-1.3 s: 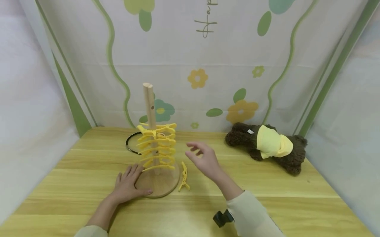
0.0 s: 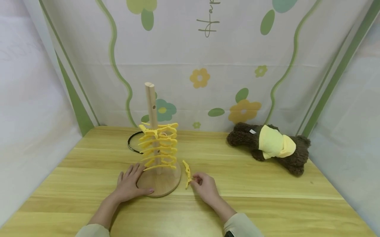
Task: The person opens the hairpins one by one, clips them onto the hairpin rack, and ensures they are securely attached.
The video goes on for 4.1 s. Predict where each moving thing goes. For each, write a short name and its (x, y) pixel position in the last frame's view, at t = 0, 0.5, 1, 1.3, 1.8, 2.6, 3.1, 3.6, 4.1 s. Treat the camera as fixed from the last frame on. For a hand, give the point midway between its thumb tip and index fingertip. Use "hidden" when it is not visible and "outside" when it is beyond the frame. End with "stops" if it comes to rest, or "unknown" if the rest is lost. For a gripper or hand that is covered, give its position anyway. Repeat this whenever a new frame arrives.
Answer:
yellow hair clip: (188, 174) (191, 172) (193, 171) (195, 169) (203, 155) (198, 120) (173, 115) (159, 120) (154, 121)
right hand: (191, 181) (192, 180) (196, 180) (199, 179) (212, 158) (211, 124) (185, 118) (171, 119) (166, 121)

